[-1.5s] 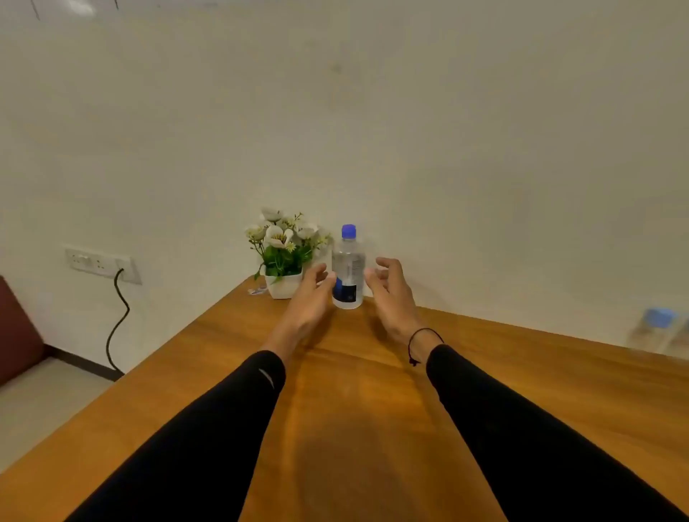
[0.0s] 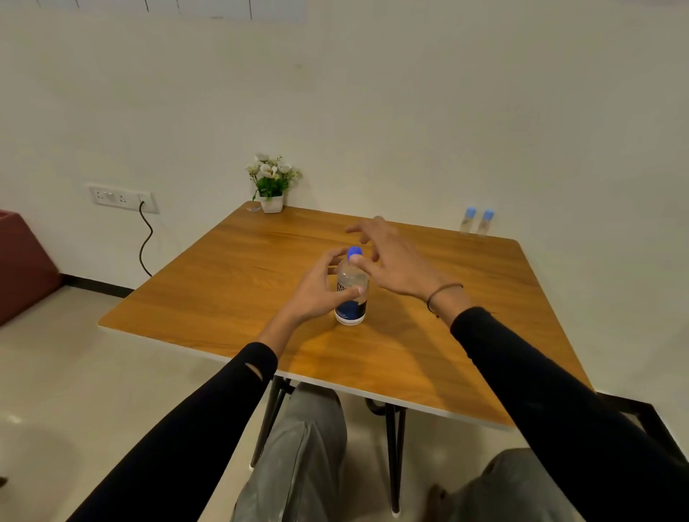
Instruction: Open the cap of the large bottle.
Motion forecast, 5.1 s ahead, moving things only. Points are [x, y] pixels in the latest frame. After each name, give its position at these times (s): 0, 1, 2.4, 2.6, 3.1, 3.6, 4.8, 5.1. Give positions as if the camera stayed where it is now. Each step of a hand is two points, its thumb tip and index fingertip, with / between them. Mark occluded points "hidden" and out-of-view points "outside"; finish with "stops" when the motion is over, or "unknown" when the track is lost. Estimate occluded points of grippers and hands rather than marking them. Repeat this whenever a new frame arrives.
right hand: [350, 257]/[345, 231] [340, 267]/[337, 245] [352, 261]/[346, 248] [333, 255]/[347, 239] [347, 252]/[349, 247] [347, 253]/[347, 246] [331, 252]/[342, 235] [342, 257]/[348, 242]

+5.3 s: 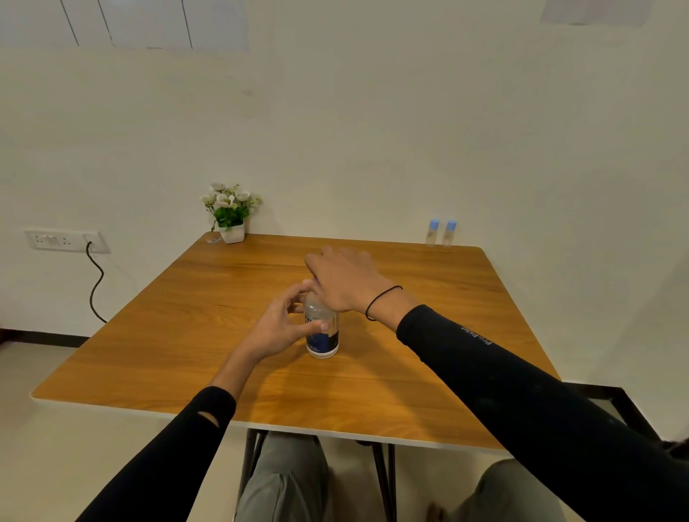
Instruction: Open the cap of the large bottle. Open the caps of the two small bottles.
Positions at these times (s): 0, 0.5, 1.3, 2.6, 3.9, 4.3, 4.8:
dark blue bottle cap: [317, 285] [315, 284] [371, 286] [379, 329] stops
small clear bottle: [432, 237] [432, 237] [432, 237] [432, 237] [417, 317] stops
small light blue cap: [434, 225] [434, 225] [434, 225] [434, 225] [418, 301] stops
left hand: [332, 326]/[323, 290] [330, 327]/[320, 291] [317, 306]/[306, 278] [448, 257]/[445, 266] [422, 312]/[418, 305] [423, 310]/[411, 285] [435, 233]/[430, 227]
right hand: [305, 283]/[315, 269] [309, 288]/[312, 274] [368, 286]/[368, 281] [437, 262]/[447, 261] [421, 320]/[422, 317] [477, 295]/[476, 284] [454, 243]/[465, 242]

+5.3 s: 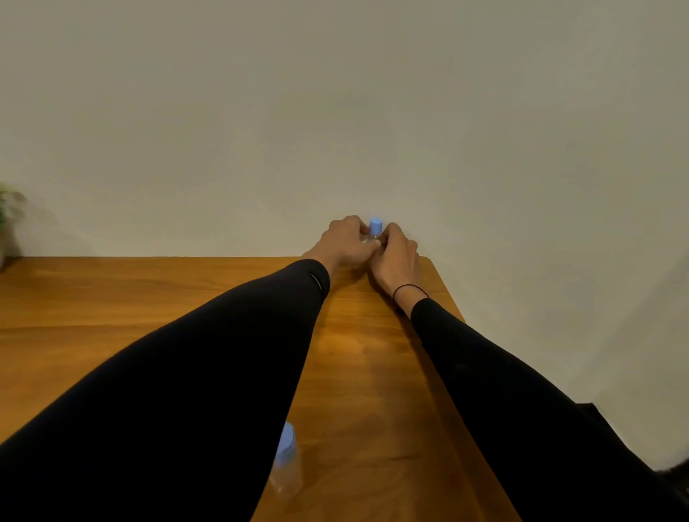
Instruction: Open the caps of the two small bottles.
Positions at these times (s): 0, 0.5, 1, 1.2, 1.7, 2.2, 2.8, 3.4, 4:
small clear bottle: [375, 243] [424, 355] outside outside outside outside outside outside outside
small light blue cap: [376, 226] [433, 321] outside outside outside hidden outside outside outside
left hand: [378, 242]/[363, 230] [429, 358]/[396, 343] outside outside outside outside outside outside outside
right hand: [374, 240]/[380, 242] [418, 362]/[423, 356] outside outside outside outside outside outside outside/[306, 501]

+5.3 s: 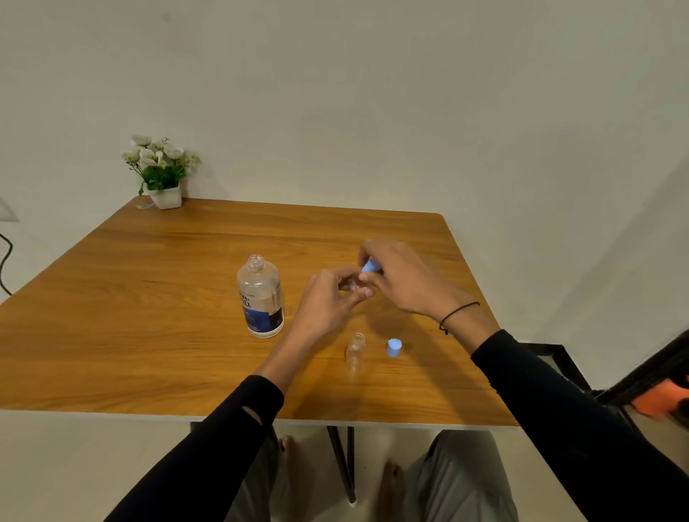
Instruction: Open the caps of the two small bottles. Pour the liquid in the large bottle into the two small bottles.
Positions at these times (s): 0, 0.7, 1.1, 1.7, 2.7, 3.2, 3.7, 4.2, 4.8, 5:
small clear bottle: [354, 286] [355, 286] [346, 296] [304, 332] [205, 333] [200, 318] [202, 324] [204, 327] stops
small light blue cap: [370, 267] [364, 274] [354, 272] [371, 315] [366, 318] stops
left hand: [371, 290]/[369, 287] [367, 291]/[367, 271] [351, 299]/[354, 290] [309, 341]/[301, 320] [210, 337]/[203, 317] [209, 325]/[200, 302] [210, 332]/[203, 310] [212, 332]/[205, 310] stops
right hand: [358, 276]/[361, 261] [385, 280]/[367, 287] [380, 275]/[361, 285] [361, 328]/[361, 303] [233, 310]/[267, 266] [253, 326]/[251, 271] [261, 328]/[249, 275] [263, 330]/[248, 277] [269, 329]/[248, 278] [272, 326]/[247, 278]

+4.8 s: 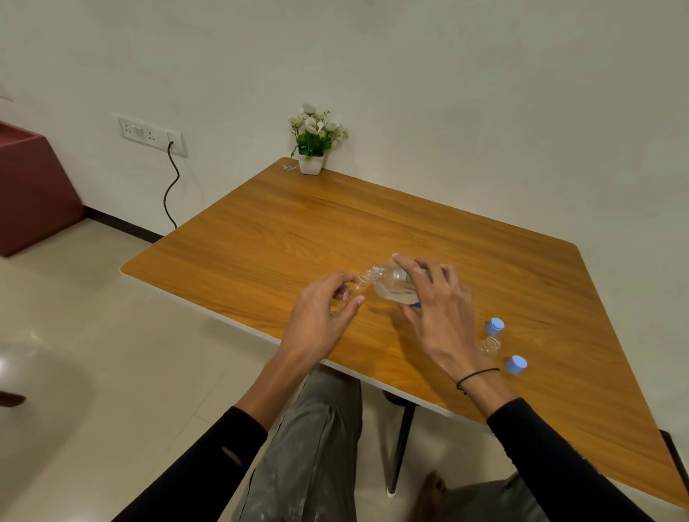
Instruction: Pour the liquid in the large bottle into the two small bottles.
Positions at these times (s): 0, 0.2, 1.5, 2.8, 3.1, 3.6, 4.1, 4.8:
large clear bottle with blue label: [399, 284] [399, 283] [397, 280] [397, 276] [395, 275] [394, 275] [389, 276] [393, 270]
right hand: [402, 306]/[402, 255] [405, 304]/[401, 254] [406, 300]/[394, 252] [408, 296]/[393, 250] [408, 294]/[392, 248] [405, 296]/[391, 248] [387, 298]/[393, 248] [370, 273]/[412, 246]

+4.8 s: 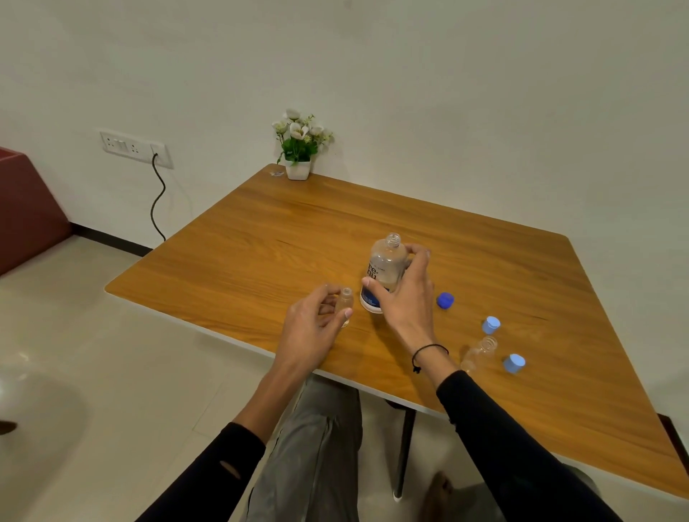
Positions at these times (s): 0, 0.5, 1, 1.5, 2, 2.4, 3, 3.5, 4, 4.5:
large clear bottle with blue label: [384, 274] [405, 262] [519, 258] [568, 315] [552, 329] [551, 332] stops
small clear bottle: [478, 355] [478, 355] [478, 355] [498, 325] [514, 329] [514, 334] [507, 347] [503, 346] stops
left hand: [349, 308]/[345, 290] [357, 318]/[333, 285] [493, 365]/[474, 321] [506, 335]/[496, 312] [525, 340]/[513, 325] [522, 345]/[516, 337] [515, 357]/[508, 353] stops
right hand: [361, 278]/[402, 249] [381, 265]/[426, 237] [491, 259]/[553, 233] [539, 334]/[584, 285] [542, 353]/[564, 298] [545, 356]/[565, 303] [549, 363]/[558, 310] [553, 365]/[556, 310] stops

